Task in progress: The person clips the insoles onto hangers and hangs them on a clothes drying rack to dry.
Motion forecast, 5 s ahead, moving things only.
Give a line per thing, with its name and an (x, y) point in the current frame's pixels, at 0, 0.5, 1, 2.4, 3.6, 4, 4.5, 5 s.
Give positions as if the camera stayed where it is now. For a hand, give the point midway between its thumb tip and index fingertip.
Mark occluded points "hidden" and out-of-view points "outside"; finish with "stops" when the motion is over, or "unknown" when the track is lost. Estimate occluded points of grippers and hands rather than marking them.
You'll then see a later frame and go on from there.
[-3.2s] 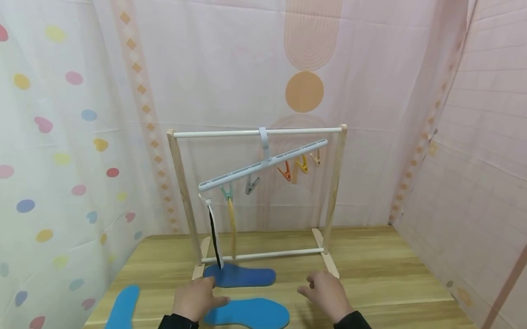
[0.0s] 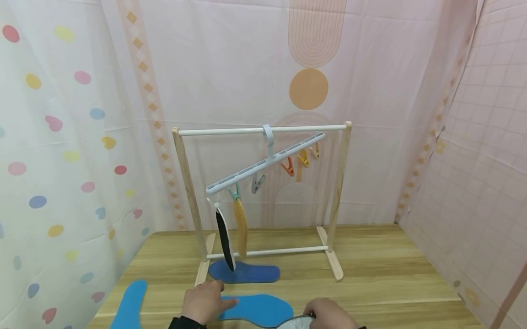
gray felt insole: (292, 324) (282, 321) (277, 315) (279, 284) (312, 264) (314, 257) (315, 251) (310, 249)
left hand: (220, 297) (220, 294) (221, 291) (225, 274) (232, 258) (234, 246) (242, 229) (249, 205)
right hand: (297, 323) (287, 306) (287, 297) (287, 246) (303, 222) (304, 218) (305, 213) (301, 213)

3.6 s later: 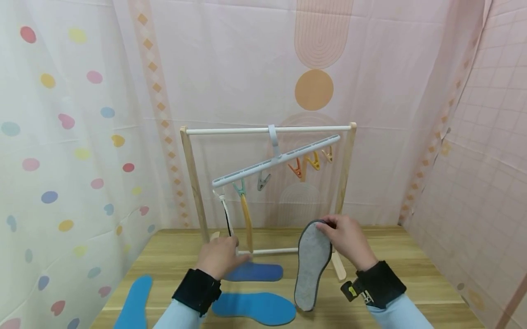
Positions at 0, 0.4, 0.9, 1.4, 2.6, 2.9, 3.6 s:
gray felt insole: (311, 265) (313, 258) (315, 253) (310, 251) (297, 244) stops
left hand: (233, 254) (236, 242) (245, 226) (252, 203) (254, 186) (254, 179) (256, 182)
right hand: (304, 223) (306, 218) (308, 214) (303, 214) (287, 208) (286, 207) (282, 207)

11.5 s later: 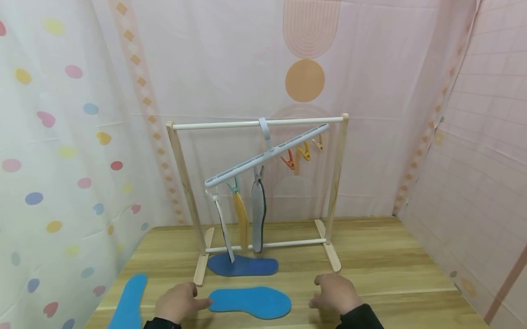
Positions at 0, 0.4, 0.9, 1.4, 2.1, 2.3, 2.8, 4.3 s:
left hand: (194, 299) (194, 303) (204, 304) (224, 300) (246, 293) stops
right hand: (300, 292) (299, 296) (294, 304) stops

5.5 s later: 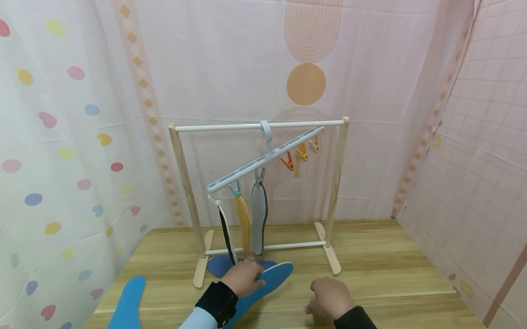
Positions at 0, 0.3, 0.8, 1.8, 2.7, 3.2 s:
bright blue insole: (259, 292) (261, 286) (263, 276) (267, 258) (269, 245) (270, 236)
left hand: (248, 281) (251, 276) (251, 265) (254, 251) (255, 241) (257, 232)
right hand: (297, 300) (297, 297) (298, 288) (302, 258) (298, 231) (294, 207)

